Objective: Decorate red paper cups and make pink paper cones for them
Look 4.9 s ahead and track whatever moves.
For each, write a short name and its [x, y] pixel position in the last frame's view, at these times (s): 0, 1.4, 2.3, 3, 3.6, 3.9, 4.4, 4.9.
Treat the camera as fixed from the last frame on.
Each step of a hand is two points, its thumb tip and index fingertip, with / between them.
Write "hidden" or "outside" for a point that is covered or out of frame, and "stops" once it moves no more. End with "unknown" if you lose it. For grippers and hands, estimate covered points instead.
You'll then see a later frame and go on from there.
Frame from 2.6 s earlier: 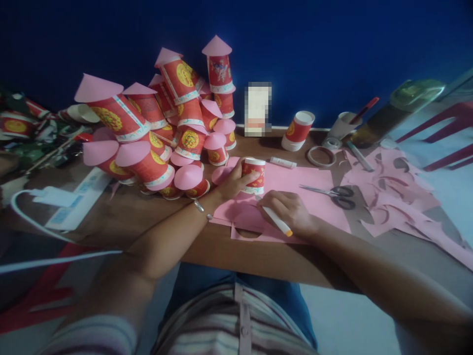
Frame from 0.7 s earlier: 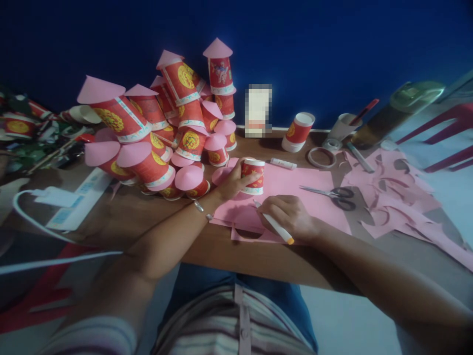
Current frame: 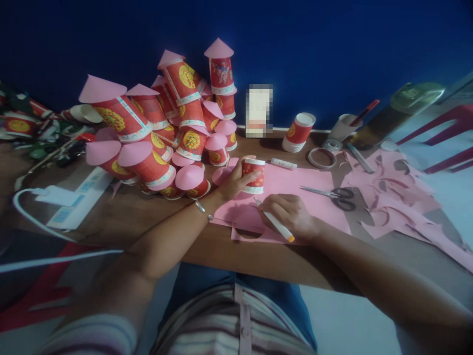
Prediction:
white marker with orange end: [278, 225] [276, 221] [278, 227] [281, 195] [279, 193] [280, 193] [287, 210] [285, 215]
right hand: [263, 209]/[261, 212] [263, 207]/[259, 208] [262, 212]/[259, 214] [266, 192]/[267, 182] [263, 195]/[266, 180] [266, 190]/[268, 182] [268, 198]/[262, 188] [266, 202]/[267, 200]

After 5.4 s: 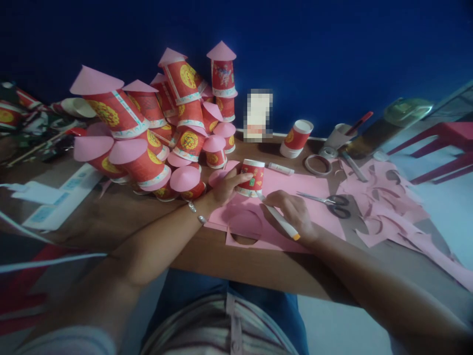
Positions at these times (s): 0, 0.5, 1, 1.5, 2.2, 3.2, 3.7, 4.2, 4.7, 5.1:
left hand: [253, 174]/[254, 172] [254, 175]/[255, 170] [254, 176]/[256, 171] [253, 175]/[256, 170] [254, 176]/[255, 171] [253, 176]/[254, 170] [254, 176]/[255, 170] [255, 177]/[253, 172] [260, 182]/[254, 174] [261, 182]/[255, 174]

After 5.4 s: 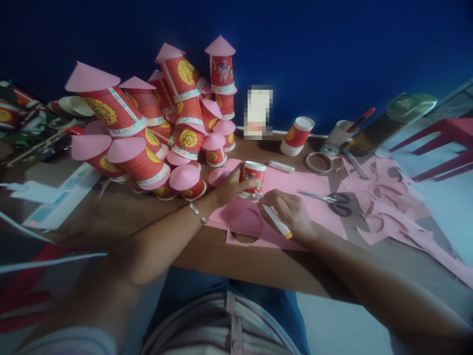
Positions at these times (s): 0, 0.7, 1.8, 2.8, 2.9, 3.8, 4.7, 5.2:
left hand: [261, 181]/[255, 173] [260, 180]/[254, 172] [254, 174]/[254, 170] [258, 177]/[255, 171] stops

